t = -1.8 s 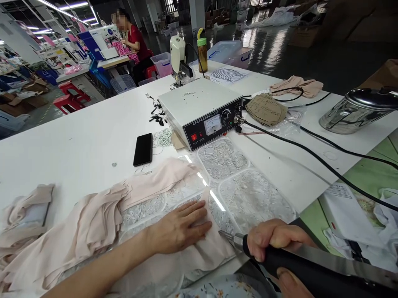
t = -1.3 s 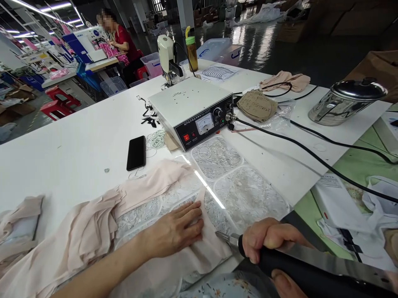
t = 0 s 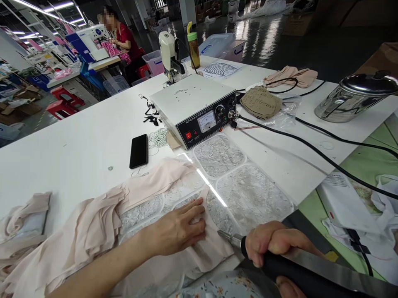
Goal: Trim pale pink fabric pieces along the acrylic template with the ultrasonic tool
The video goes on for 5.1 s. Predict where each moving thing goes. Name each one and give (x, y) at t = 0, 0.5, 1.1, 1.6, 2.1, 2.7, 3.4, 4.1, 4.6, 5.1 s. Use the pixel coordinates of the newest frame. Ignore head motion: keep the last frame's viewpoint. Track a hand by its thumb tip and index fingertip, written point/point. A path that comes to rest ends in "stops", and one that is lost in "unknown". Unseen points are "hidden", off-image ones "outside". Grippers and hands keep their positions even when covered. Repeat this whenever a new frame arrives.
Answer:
black handheld ultrasonic tool: (320, 278) (319, 278) (304, 250) (303, 263) (320, 267) (314, 245) (311, 240) (309, 240) (303, 242) (296, 234)
left hand: (206, 235)/(202, 230) (204, 230)/(210, 223) (202, 229)/(203, 229) (208, 231)/(204, 230) (209, 225)/(207, 227) stops
right hand: (278, 279)/(275, 260) (278, 265)/(280, 257) (269, 237)/(270, 234) (270, 254)/(268, 249) (278, 257)/(274, 243) (266, 232)/(263, 219) (263, 227)/(261, 219) (261, 225)/(259, 216) (267, 227)/(266, 221) (258, 221)/(257, 213)

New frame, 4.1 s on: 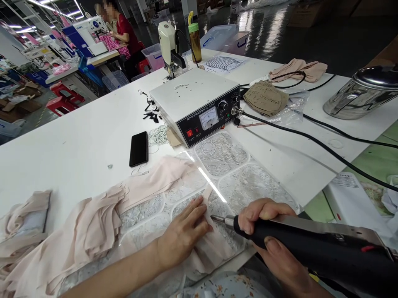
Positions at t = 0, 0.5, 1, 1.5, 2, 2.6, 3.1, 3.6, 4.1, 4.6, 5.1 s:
black handheld ultrasonic tool: (323, 250) (321, 254) (314, 244) (318, 243) (315, 244) (312, 244) (311, 246) (313, 245) (311, 241) (306, 233) (305, 228)
right hand: (268, 230)/(266, 221) (276, 234)/(275, 227) (266, 227)/(264, 218) (263, 225)/(263, 218) (263, 228)/(262, 218) (266, 231)/(265, 223) (262, 232)/(262, 225) (257, 230)/(261, 224) (252, 226)/(256, 222) (249, 217)/(252, 213) (250, 214)/(254, 211)

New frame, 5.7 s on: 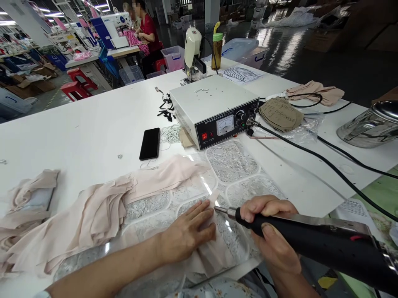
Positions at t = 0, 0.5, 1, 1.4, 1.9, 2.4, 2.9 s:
black handheld ultrasonic tool: (318, 240) (344, 245) (300, 231) stops
pale pink fabric piece: (201, 250) (191, 256) (204, 258) (167, 285) (107, 292) (114, 283) (112, 280)
left hand: (210, 233)/(214, 227) (197, 231)/(192, 220) (208, 241)/(204, 244) (169, 271)/(170, 255) outside outside outside
right hand: (264, 221)/(268, 218) (319, 230)/(322, 219) (236, 258)/(228, 224) (183, 262)/(194, 256) (147, 269)/(135, 288) outside (153, 273)/(143, 290)

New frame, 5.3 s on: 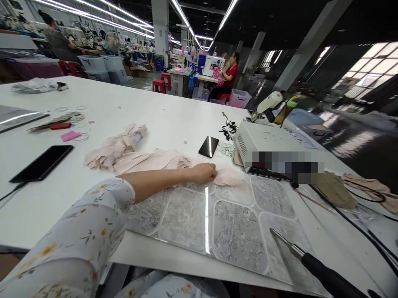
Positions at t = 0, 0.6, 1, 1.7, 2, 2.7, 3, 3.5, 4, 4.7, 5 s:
black handheld ultrasonic tool: (333, 281) (333, 281) (333, 281) (333, 281) (338, 275) (353, 257) (337, 233) (325, 225) (323, 225) (320, 223) (319, 222)
pale pink fabric piece: (223, 176) (220, 176) (204, 206) (203, 214) stops
left hand: (217, 182)/(218, 177) (213, 178)/(210, 182) (198, 221)/(192, 223) (214, 225)/(231, 222) (216, 224)/(232, 220) (215, 223)/(230, 220) (215, 223)/(230, 220) (217, 223)/(229, 219) stops

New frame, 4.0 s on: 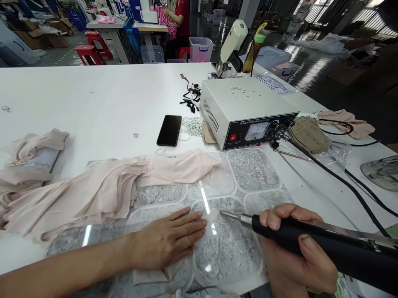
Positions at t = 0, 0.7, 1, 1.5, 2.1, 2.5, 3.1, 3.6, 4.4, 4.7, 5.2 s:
black handheld ultrasonic tool: (336, 250) (331, 249) (329, 248) (325, 246) (320, 243) (309, 239) (317, 253) (311, 265) (314, 274) (314, 275) (331, 279)
right hand: (303, 235)/(295, 218) (301, 234)/(295, 219) (298, 234)/(291, 219) (296, 233)/(289, 218) (292, 230)/(290, 222) (281, 223)/(279, 218) (282, 228)/(280, 220) (278, 237)/(275, 227) (280, 246)/(276, 239) (280, 248)/(274, 243) (283, 240)/(282, 230)

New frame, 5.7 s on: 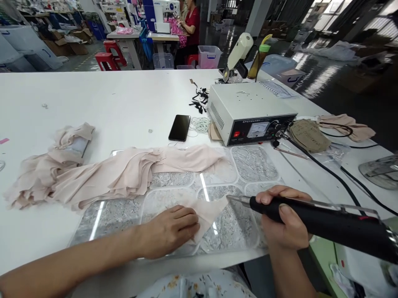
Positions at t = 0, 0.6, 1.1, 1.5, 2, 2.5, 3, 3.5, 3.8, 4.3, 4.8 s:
black handheld ultrasonic tool: (320, 221) (338, 209) (337, 204) (334, 203) (337, 202) (332, 204) (332, 205) (327, 204) stops
pale pink fabric piece: (194, 220) (203, 218) (203, 214) (205, 214) (204, 213) (204, 212) (203, 212) (199, 215) (199, 214) (204, 211) (206, 211)
left hand: (194, 232)/(201, 229) (217, 212)/(222, 212) (218, 208)/(225, 211) (218, 208)/(229, 208) (218, 209)/(226, 209) (218, 207)/(225, 207) (217, 209)/(223, 205) (216, 211)/(218, 209) (213, 205)/(218, 210) (220, 203)/(222, 205) (221, 205)/(223, 208)
right hand: (281, 205)/(284, 198) (288, 190)/(291, 186) (292, 186)/(292, 181) (292, 187)/(293, 181) (292, 186)/(292, 180) (290, 187)/(291, 182) (290, 187)/(291, 182) (286, 187)/(289, 181) (286, 186)/(287, 181) (289, 186)/(291, 181) (288, 186)/(293, 180)

